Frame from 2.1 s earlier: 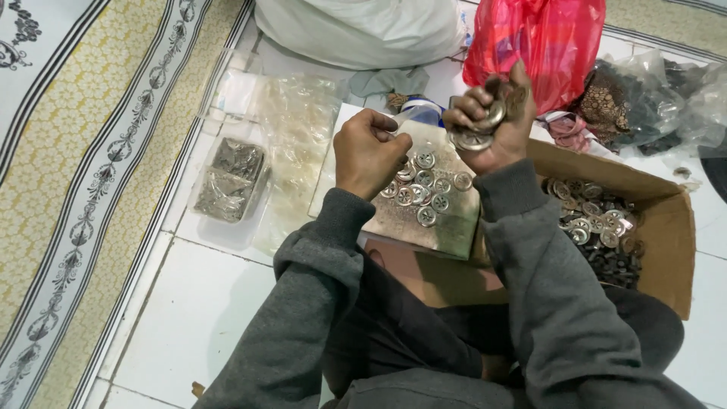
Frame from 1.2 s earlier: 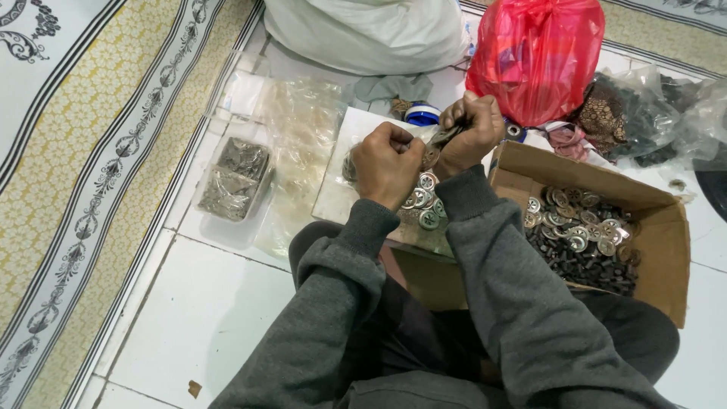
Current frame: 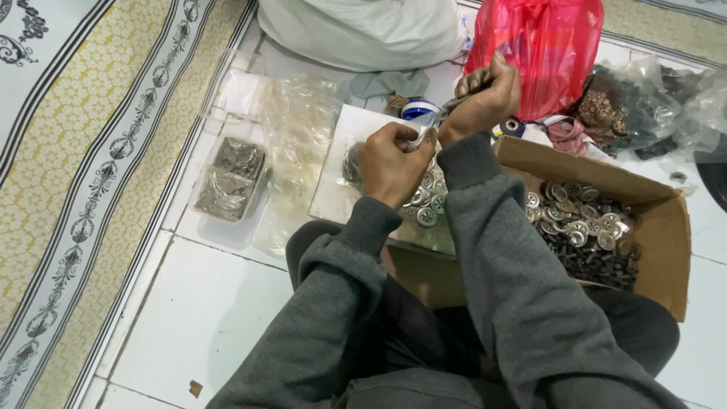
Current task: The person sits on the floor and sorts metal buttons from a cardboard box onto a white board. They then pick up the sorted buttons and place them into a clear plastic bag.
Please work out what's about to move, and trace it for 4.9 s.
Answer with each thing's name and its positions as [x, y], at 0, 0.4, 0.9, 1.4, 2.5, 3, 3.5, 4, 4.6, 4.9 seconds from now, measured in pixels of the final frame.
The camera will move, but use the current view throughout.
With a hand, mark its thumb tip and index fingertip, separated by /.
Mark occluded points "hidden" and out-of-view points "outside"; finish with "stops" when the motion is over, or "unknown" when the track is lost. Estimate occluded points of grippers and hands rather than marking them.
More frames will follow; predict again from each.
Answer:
small clear plastic bag: [382, 151] [379, 154] [380, 152] [395, 137] [383, 139] [386, 143] [377, 153] stops
handful of metal buttons: [468, 93] [458, 119] [449, 110] hidden hidden hidden hidden hidden hidden hidden
handful of metal buttons: hidden hidden hidden [434, 173] [411, 178] [440, 165] [488, 125] [466, 111] [458, 123] [457, 125]
left hand: [434, 137]/[417, 138] [414, 130]/[412, 137] [412, 134]/[411, 133] [402, 130]/[401, 132] [392, 132]/[389, 133] [392, 138]/[387, 136] [417, 135]/[413, 142] stops
right hand: [498, 65]/[486, 81] [486, 68]/[481, 93] [458, 78]/[463, 102] [494, 90]/[486, 105] [403, 175]/[403, 171] [445, 145]/[441, 158] [524, 92]/[487, 115] [491, 82]/[472, 90] [474, 91]/[468, 101] [464, 94]/[466, 100]

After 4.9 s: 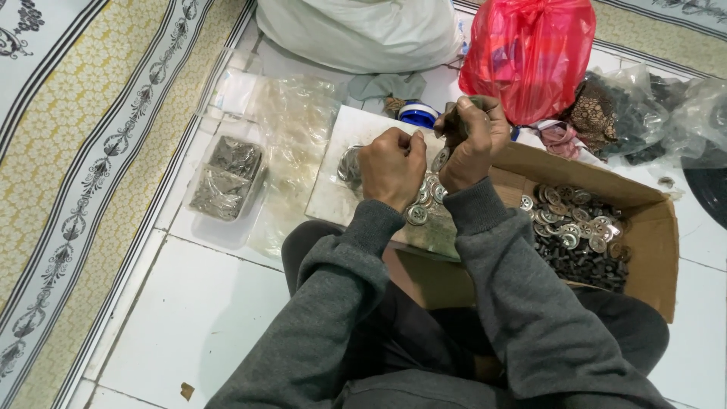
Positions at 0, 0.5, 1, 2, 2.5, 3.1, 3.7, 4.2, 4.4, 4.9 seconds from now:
small clear plastic bag: [373, 157] [372, 156] [374, 156] [377, 156] [379, 156] [354, 144] [354, 137] [380, 140] [382, 150] [372, 164]
handful of metal buttons: [424, 197] [424, 197] [424, 197] [424, 197] [424, 197] [424, 197] [389, 179] [425, 163] [440, 166] [491, 123]
left hand: [417, 136]/[415, 146] [419, 139]/[415, 145] [418, 139]/[414, 144] [419, 146]/[413, 138] [416, 147]/[407, 136] [362, 114]/[368, 114] [364, 102]/[371, 108] [386, 121]/[393, 127] [406, 135]/[407, 138] [418, 136]/[416, 154]
right hand: [463, 96]/[465, 102] [478, 88]/[474, 96] [457, 96]/[464, 97] [454, 106]/[446, 120] [430, 133]/[435, 106] [422, 170]/[437, 139] [383, 189]/[392, 164] [419, 156]/[427, 153] [458, 141]/[454, 153] [509, 86]/[483, 93]

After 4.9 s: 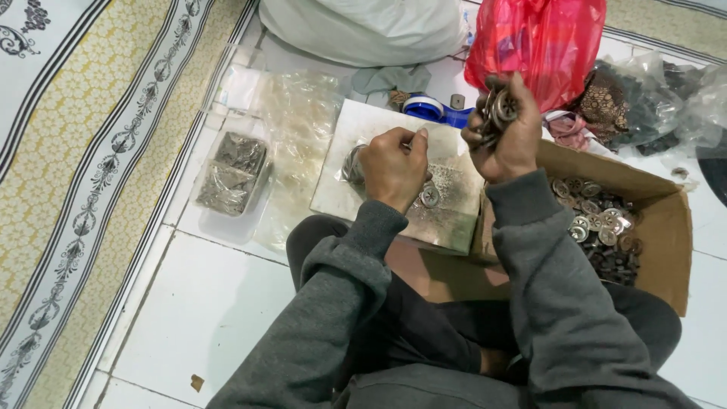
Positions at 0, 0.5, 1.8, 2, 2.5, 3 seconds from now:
handful of metal buttons: [496, 114] [464, 113] [453, 121] [446, 135] hidden hidden
left hand: [423, 130]/[421, 148] [422, 130]/[421, 148] [421, 134]/[423, 145] [421, 133]/[428, 145] [421, 137]/[427, 142] [410, 136]/[412, 132]
right hand: [516, 77]/[490, 84] [461, 81]/[466, 101] [467, 77]/[461, 99] [446, 92]/[447, 108] [466, 104]/[451, 109] [428, 135]/[431, 130]

